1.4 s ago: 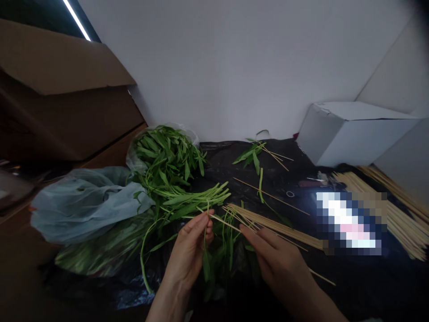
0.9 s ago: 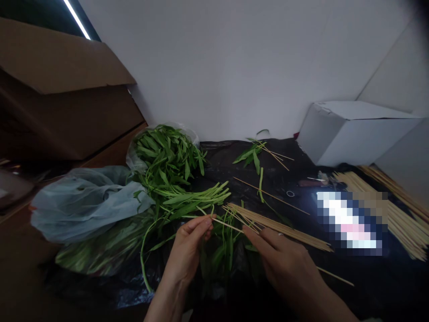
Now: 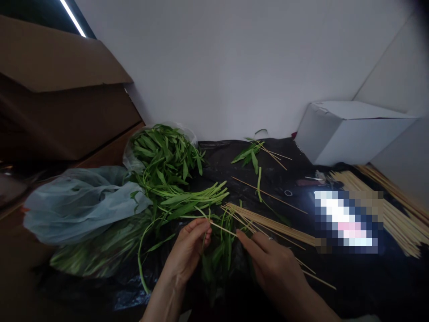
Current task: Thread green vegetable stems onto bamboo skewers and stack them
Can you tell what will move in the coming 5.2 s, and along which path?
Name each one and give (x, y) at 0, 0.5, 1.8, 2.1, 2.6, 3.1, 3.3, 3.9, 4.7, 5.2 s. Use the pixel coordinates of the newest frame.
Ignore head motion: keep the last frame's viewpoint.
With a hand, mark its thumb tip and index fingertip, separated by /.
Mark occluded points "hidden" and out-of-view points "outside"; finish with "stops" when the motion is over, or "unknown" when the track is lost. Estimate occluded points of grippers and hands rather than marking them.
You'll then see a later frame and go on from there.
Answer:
bunch of skewers with greens: (243, 228) (243, 228) (247, 220) (242, 215) (242, 170) (232, 162) (233, 158) (266, 125) (258, 147) (253, 145)
left hand: (212, 223)/(210, 223) (214, 223)/(212, 222) (225, 224)/(226, 223) (232, 228)/(225, 208) (236, 228)/(226, 214) (258, 223)/(243, 216) (256, 230)/(245, 219) (216, 228)/(215, 216) (216, 226)/(216, 221) (216, 229)/(217, 221)
right hand: (253, 248)/(236, 234) (250, 246)/(235, 234) (263, 230)/(259, 231) (257, 226)/(256, 233) (255, 184)/(258, 194) (234, 177)/(233, 181) (237, 173)/(236, 177) (275, 131)/(272, 139) (265, 152)/(268, 148) (261, 150)/(263, 146)

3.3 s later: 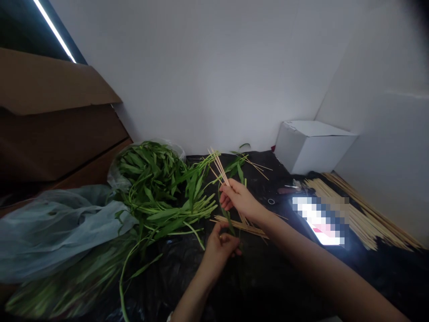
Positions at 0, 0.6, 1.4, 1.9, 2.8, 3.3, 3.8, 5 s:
bunch of skewers with greens: (218, 174) (247, 143) (244, 160) (239, 158) (242, 165) stops
small bundle of bare skewers: (248, 229) (248, 229) (248, 229) (248, 229) (254, 228) (262, 217) (270, 208) (261, 198)
short bare green stem: (245, 194) (245, 194) (245, 194) (245, 194) (245, 194) (245, 194) (245, 194) (231, 216)
left hand: (243, 240)/(233, 230) (205, 243)/(204, 230) (205, 241)/(206, 235) (206, 244)/(206, 235) (210, 250)/(211, 238) (210, 235)/(211, 231) (235, 222)/(227, 218) (231, 220)/(230, 225)
right hand: (222, 186)/(222, 190) (254, 147)/(252, 154) (250, 164)/(252, 161) (246, 163)/(247, 159) (249, 232)/(246, 229) (258, 217)/(248, 210) (265, 205)/(263, 206) (255, 200)/(255, 199)

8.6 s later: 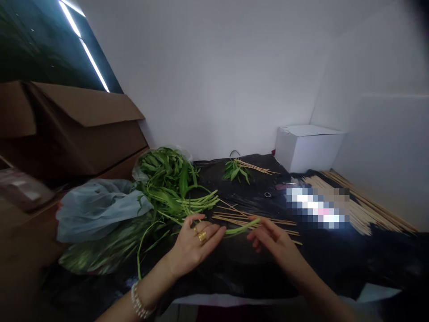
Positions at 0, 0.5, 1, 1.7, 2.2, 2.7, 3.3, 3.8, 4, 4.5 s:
long leafy green stem: (231, 231) (220, 221) (217, 220) (213, 220) (215, 218) (216, 216) (213, 216) (214, 213) (214, 211) (215, 201)
left hand: (214, 235)/(226, 229) (195, 225)/(205, 216) (215, 244)/(222, 239) (222, 241)/(229, 237) (212, 232)/(217, 227) (195, 220)/(201, 215) (206, 217)/(210, 217) (204, 218)/(209, 222) (201, 216)/(205, 220) (185, 198)/(188, 203)
right hand: (255, 230)/(249, 222) (250, 229)/(242, 232) (241, 233)/(237, 233) (238, 238)/(233, 235) (238, 231)/(233, 231) (249, 227)/(242, 227) (252, 219)/(246, 215) (242, 204)/(239, 200) (240, 205)/(237, 202) (257, 201)/(255, 200)

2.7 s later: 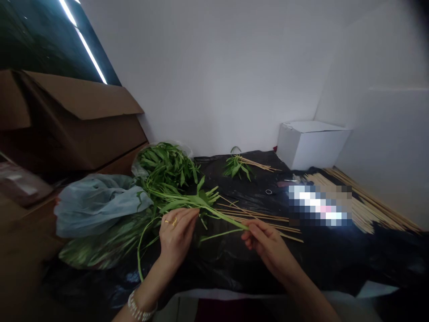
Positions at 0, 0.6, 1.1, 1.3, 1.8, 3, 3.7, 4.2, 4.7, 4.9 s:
long leafy green stem: (216, 213) (213, 212) (214, 210) (214, 208) (215, 197) (222, 211) (217, 204) (197, 229) (185, 239) (177, 240)
left hand: (195, 217)/(201, 212) (206, 214)/(210, 214) (204, 214)/(209, 219) (201, 212)/(205, 217) (185, 194)/(188, 199) (220, 214)/(223, 212) (199, 198)/(203, 202) (221, 211)/(218, 209) (214, 223)/(205, 235) (206, 227)/(194, 236)
right hand: (250, 225)/(243, 225) (254, 217)/(247, 212) (243, 201)/(240, 197) (241, 202)/(238, 199) (258, 198)/(256, 196) (239, 207)/(235, 204) (243, 201)/(242, 201) (223, 215)/(225, 215) (221, 224)/(219, 226) (211, 222)/(209, 223)

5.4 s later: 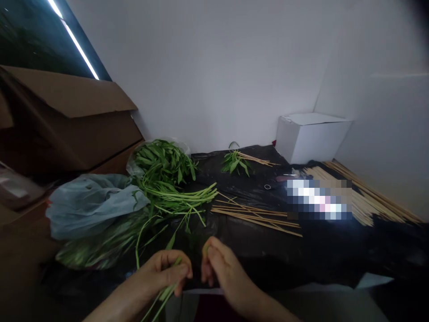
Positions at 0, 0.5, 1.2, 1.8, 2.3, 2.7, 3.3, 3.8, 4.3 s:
long leafy green stem: (168, 288) (216, 259) (213, 252) (209, 255) (206, 258) (205, 258) (206, 260) (218, 263) (221, 258)
single bamboo skewer: hidden hidden hidden (272, 250) (272, 253) (273, 254) (270, 257) (254, 253) (259, 254)
left hand: (190, 262)/(187, 276) (214, 233)/(219, 228) (210, 226)/(213, 224) (205, 225)/(209, 224) (203, 228)/(206, 226) (205, 230)/(207, 229) (207, 232)/(210, 238) (219, 236)/(223, 239) (211, 235)/(215, 223)
right hand: (209, 250)/(205, 266) (246, 206)/(245, 211) (247, 202)/(242, 203) (256, 246)/(239, 234) (257, 248)/(237, 237) (256, 250)/(238, 240) (249, 251)/(234, 242) (233, 242)/(228, 249) (236, 240)/(229, 246)

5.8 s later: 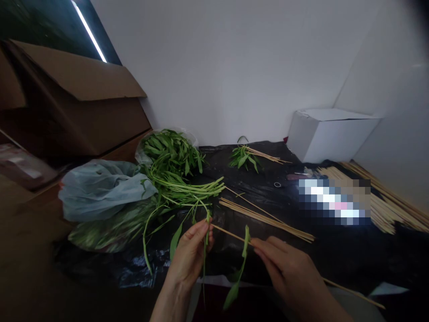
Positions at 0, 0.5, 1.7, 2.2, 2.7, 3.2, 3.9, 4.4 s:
long leafy green stem: (243, 262) (243, 264) (232, 262) (235, 258) (241, 259) (239, 259) (236, 263) (236, 264)
single bamboo skewer: (282, 257) (282, 258) (274, 260) (277, 256) (281, 261) (280, 261) (280, 265) (280, 265)
leafy green sprig: hidden hidden hidden hidden (193, 222) (189, 229) (206, 250) (204, 256)
left hand: (211, 225)/(210, 220) (213, 226)/(211, 221) (224, 235)/(222, 237) (214, 230)/(216, 223) (196, 205)/(193, 204) (196, 207)/(194, 207) (207, 221)/(211, 220) (207, 223)/(208, 217)
right hand: (261, 250)/(247, 247) (260, 251)/(246, 248) (251, 251)/(239, 248) (252, 245)/(241, 243) (259, 249)/(248, 246) (258, 250)/(246, 247) (256, 253)/(242, 247) (257, 255)/(243, 248)

